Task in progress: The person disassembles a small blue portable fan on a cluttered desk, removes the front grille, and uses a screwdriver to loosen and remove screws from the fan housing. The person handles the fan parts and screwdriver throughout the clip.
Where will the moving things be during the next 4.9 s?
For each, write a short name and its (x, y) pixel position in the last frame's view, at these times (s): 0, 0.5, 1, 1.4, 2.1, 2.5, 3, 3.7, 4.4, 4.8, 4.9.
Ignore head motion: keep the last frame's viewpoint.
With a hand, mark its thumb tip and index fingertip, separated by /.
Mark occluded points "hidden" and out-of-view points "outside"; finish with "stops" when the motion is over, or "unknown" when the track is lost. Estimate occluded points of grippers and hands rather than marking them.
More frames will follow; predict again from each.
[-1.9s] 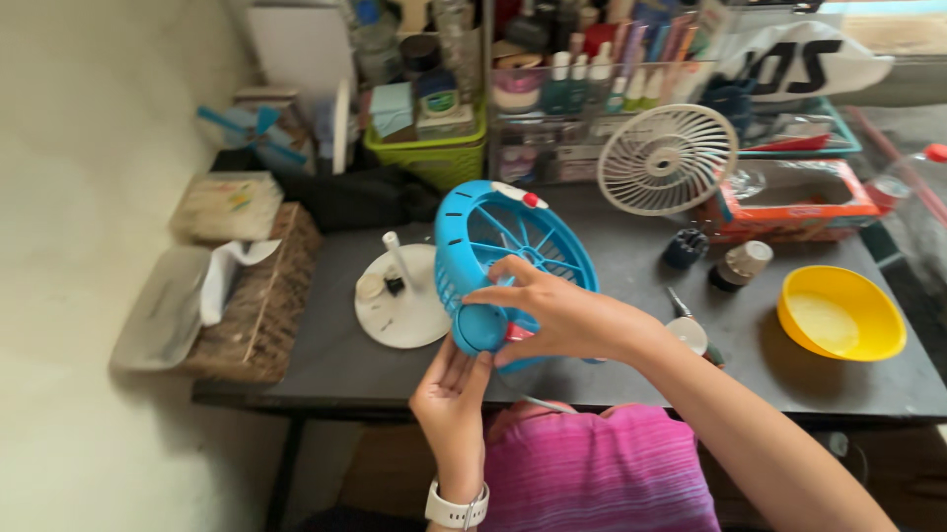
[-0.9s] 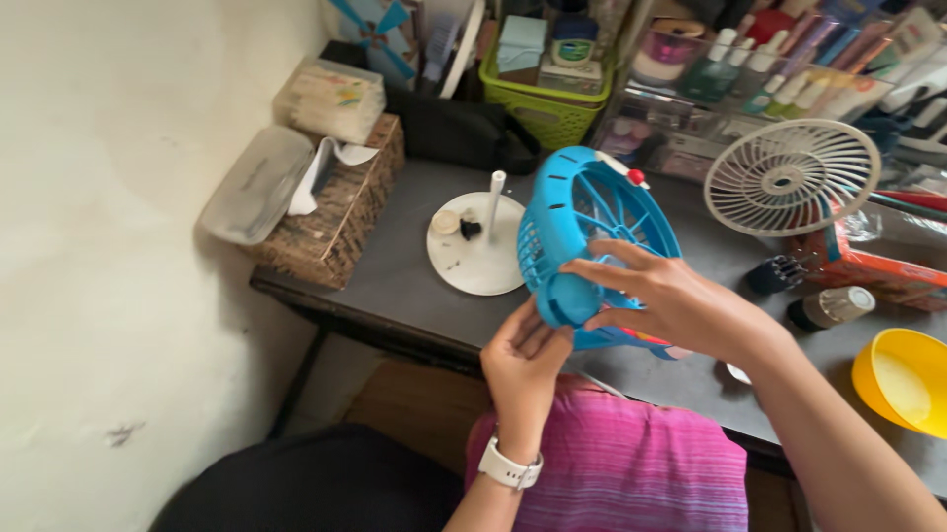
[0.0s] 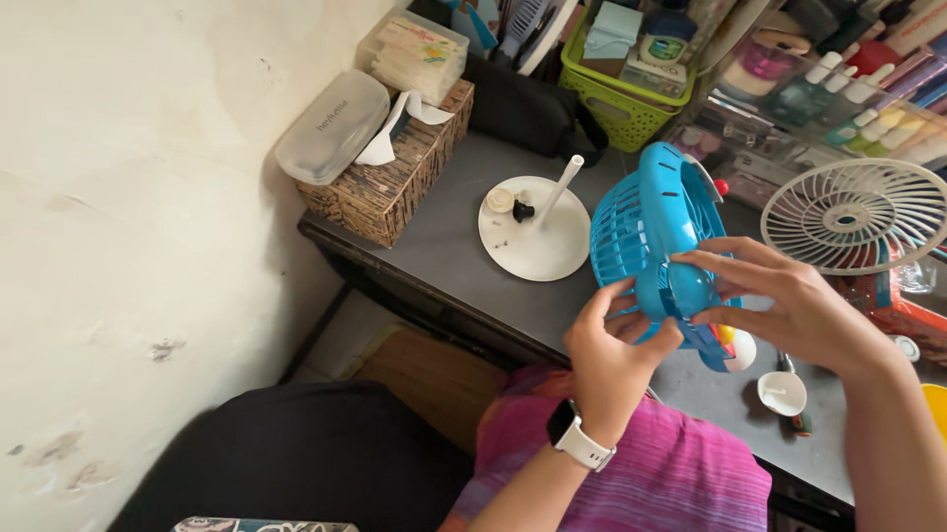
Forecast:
blue portable fan: (663, 248) (673, 245) (682, 243) (692, 244) (695, 244) (699, 243) (720, 253) (783, 264) (778, 307) (800, 303) (806, 298)
orange and green screwdriver: (798, 414) (798, 414) (798, 414) (798, 414) (798, 414) (798, 414) (798, 414) (798, 414) (798, 414) (798, 414) (816, 431)
small white plastic cap: (738, 350) (749, 346) (760, 348) (772, 352) (772, 354) (787, 348) (806, 355) hidden hidden hidden hidden
left hand: (675, 323)/(639, 281) (709, 313)/(675, 263) (715, 314)/(708, 277) (716, 305)/(716, 273) (716, 306)/(714, 276) (726, 313)/(717, 274) (671, 303)/(606, 233) (772, 341)/(727, 242) (774, 395)/(815, 312) (751, 384)/(818, 324) (770, 400)/(815, 363)
right hand: (695, 326)/(679, 261) (728, 316)/(709, 250) (744, 306)/(715, 244) (752, 300)/(721, 240) (757, 299)/(725, 238) (751, 308)/(722, 244) (769, 316)/(753, 247) (887, 324)/(885, 303) (823, 408)/(813, 390) (847, 437)/(855, 417) (865, 453)/(883, 431)

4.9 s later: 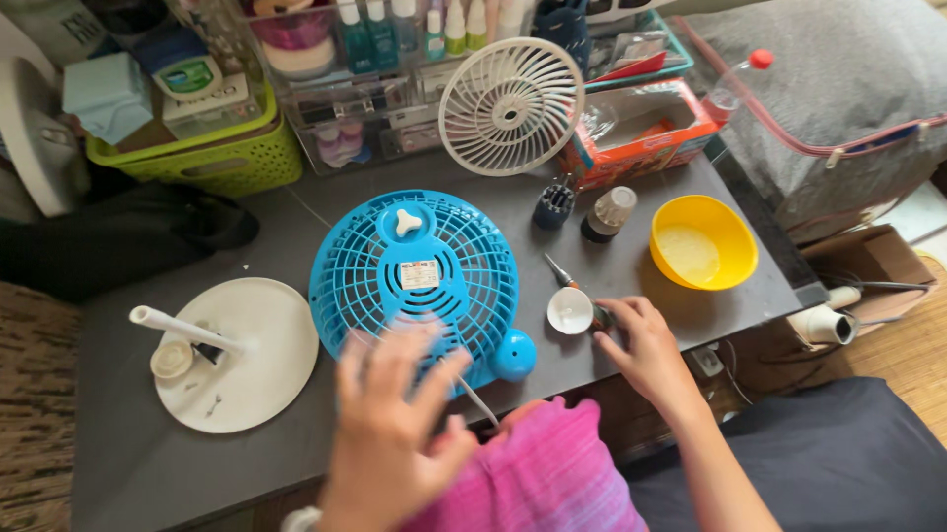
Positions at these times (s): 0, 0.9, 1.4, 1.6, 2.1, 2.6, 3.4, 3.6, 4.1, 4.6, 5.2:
blue portable fan: (416, 293) (414, 309) (412, 304) (413, 301) (415, 291) (423, 294) (436, 304) (431, 306) (436, 316) (435, 321) (412, 311)
orange and green screwdriver: (589, 303) (605, 381) (566, 412) (568, 414) (554, 374) (539, 332) (525, 336) (524, 345) (523, 341) (554, 317) (635, 266)
left hand: (460, 415)/(459, 358) (538, 403)/(517, 386) (543, 405)/(516, 374) (522, 383)/(516, 363) (516, 371)/(499, 348) (529, 347)/(523, 343) (542, 357)/(536, 335) (544, 356)/(543, 337) (523, 373)/(510, 351) (508, 385)/(511, 365) (349, 445)/(329, 400)
right hand: (599, 334)/(597, 303) (590, 360)/(590, 314) (565, 386)/(530, 356) (563, 389)/(528, 356) (556, 366)/(534, 354) (550, 363)/(540, 322) (577, 383)/(566, 365) (585, 385)/(570, 373) (557, 370)/(550, 362) (594, 339)/(580, 319) (679, 286)/(661, 270)

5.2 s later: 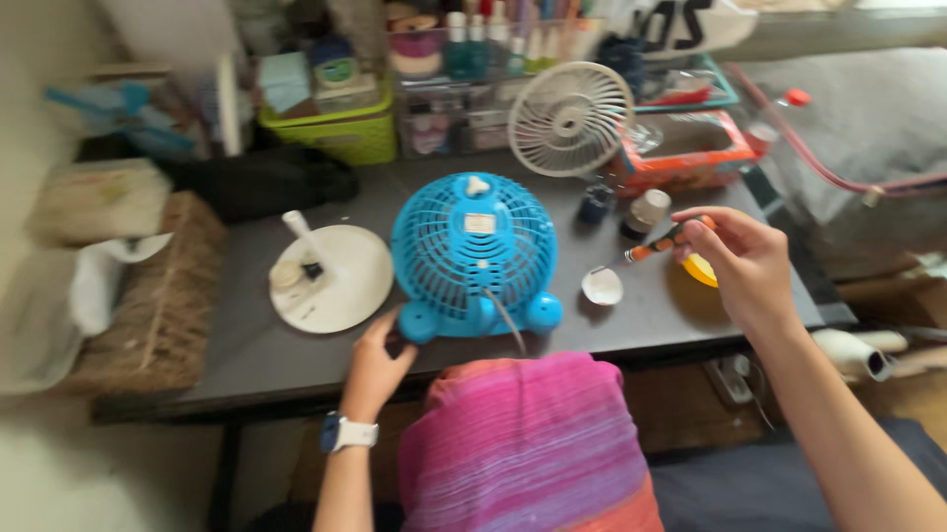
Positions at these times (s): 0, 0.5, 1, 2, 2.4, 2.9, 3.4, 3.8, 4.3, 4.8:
orange and green screwdriver: (666, 242) (453, 299) (437, 306) (447, 306) hidden hidden hidden hidden hidden hidden
left hand: (412, 343)/(402, 306) (452, 353)/(424, 313) (448, 354)/(421, 314) (448, 327)/(446, 307) (445, 328)/(447, 301) (455, 329)/(448, 312) (454, 328)/(455, 296) (447, 329)/(456, 304) (464, 328)/(453, 303) (471, 327)/(447, 308)
right hand: (689, 229)/(678, 219) (446, 301)/(448, 283) (429, 312)/(431, 290) (438, 335)/(439, 315) (459, 322)/(447, 319) (457, 320)/(460, 305) (459, 342)/(431, 313) (460, 324)/(436, 325) (462, 327)/(449, 316) (466, 321)/(476, 306)

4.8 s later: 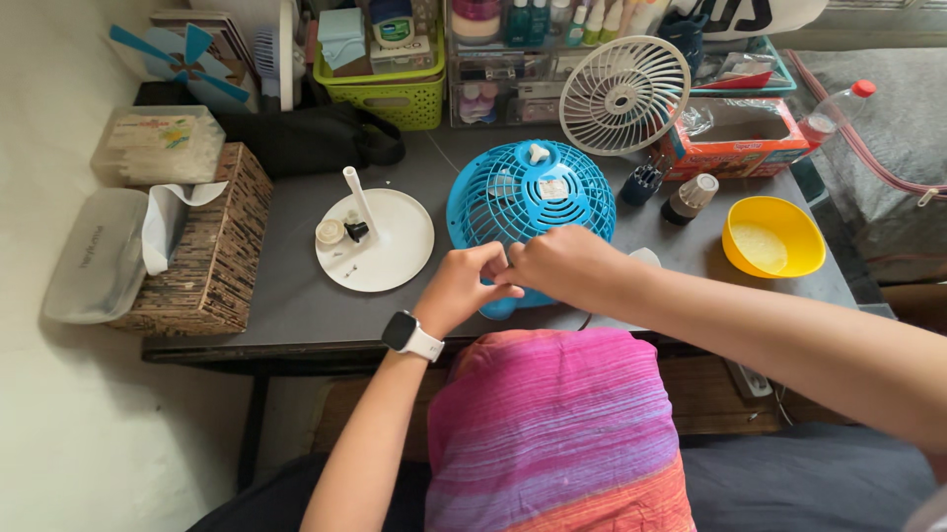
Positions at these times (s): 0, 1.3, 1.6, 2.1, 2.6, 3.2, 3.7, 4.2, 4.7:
orange and green screwdriver: hidden hidden hidden hidden hidden hidden hidden (685, 220) (675, 274)
left hand: (524, 293)/(500, 273) (528, 292)/(511, 270) (513, 297)/(518, 265) (515, 295)/(510, 272) (515, 286)/(511, 268) (509, 306)/(491, 279) (521, 296)/(507, 274) (496, 318)/(468, 275) (505, 315)/(474, 277)
right hand: (522, 286)/(531, 273) (528, 284)/(533, 270) (530, 289)/(517, 284) (527, 285)/(518, 272) (516, 288)/(525, 262) (543, 297)/(513, 292) (522, 291)/(512, 275) (716, 244)/(722, 219) (679, 288)/(692, 289)

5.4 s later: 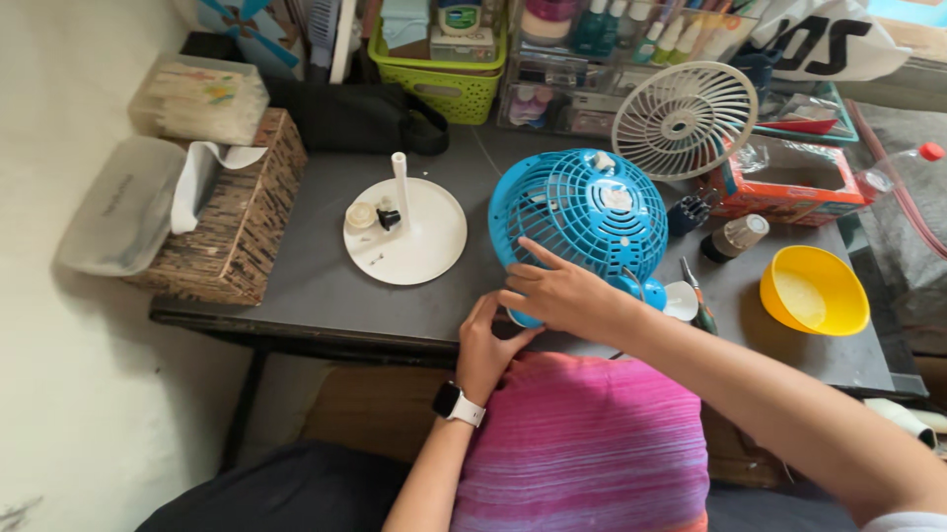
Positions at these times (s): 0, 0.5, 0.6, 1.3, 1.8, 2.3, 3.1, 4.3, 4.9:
orange and green screwdriver: (701, 309) (701, 309) (701, 309) (701, 309) (701, 309) (701, 309) (701, 309) (729, 291) (711, 324)
small white plastic cap: (515, 318) (512, 314) (513, 313) (481, 313) (462, 312) (616, 345) (712, 272) stops
left hand: (539, 327)/(513, 294) (534, 330)/(510, 298) (534, 329)/(510, 297) (474, 317)/(475, 293) (453, 310)/(460, 284) (556, 322)/(576, 301) (538, 329)/(508, 285) (551, 141)/(520, 150) (573, 142)/(558, 161)
right hand: (539, 320)/(504, 296) (552, 324)/(501, 299) (553, 323)/(503, 300) (554, 326)/(499, 302) (530, 322)/(493, 297) (641, 346)/(630, 331) (709, 271)/(713, 261) (733, 311)/(747, 304) (756, 313)/(722, 310)

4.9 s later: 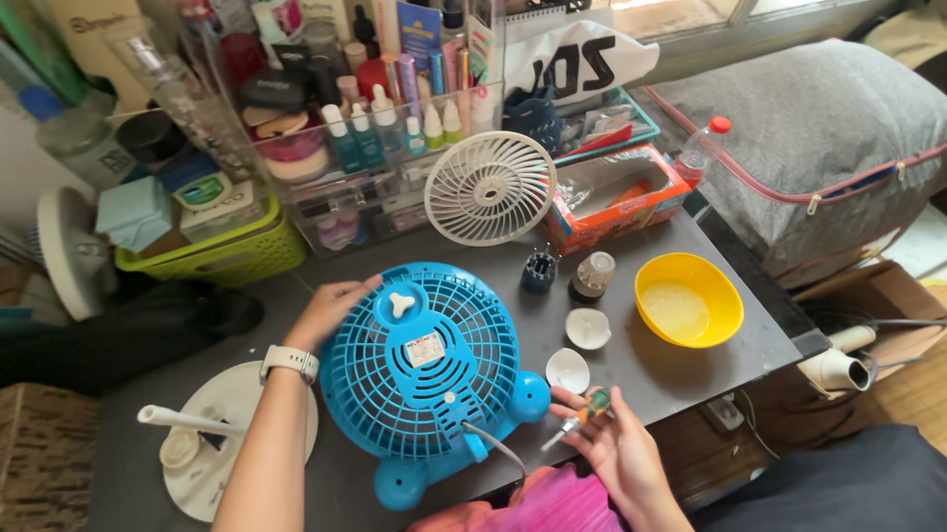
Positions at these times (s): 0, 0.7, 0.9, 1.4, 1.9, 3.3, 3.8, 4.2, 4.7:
blue portable fan: (420, 366) (438, 396) (439, 400) (425, 396) stops
orange and green screwdriver: (587, 414) (720, 384) (710, 368) (588, 355) (626, 362) (563, 529) outside outside outside
small white plastic cap: (567, 371) (567, 371) (567, 371) (567, 371) (588, 352) (189, 431) stops
small white plastic cap: (587, 328) (587, 328) (587, 328) (587, 328) (587, 328) (506, 418) (295, 430) hidden hidden
left hand: (376, 280)/(378, 297) (397, 295)/(391, 288) (398, 300)/(392, 292) (388, 300)/(384, 310) (346, 302)/(347, 293) (335, 492)/(337, 464) (252, 436)/(258, 433) (258, 365)/(264, 365) (302, 341)/(280, 343)
right hand: (619, 388)/(588, 398) (748, 371)/(721, 369) (730, 354)/(712, 352) (574, 365)/(584, 344) (597, 357)/(603, 359) (536, 518)/(521, 489) outside outside outside/(636, 526)

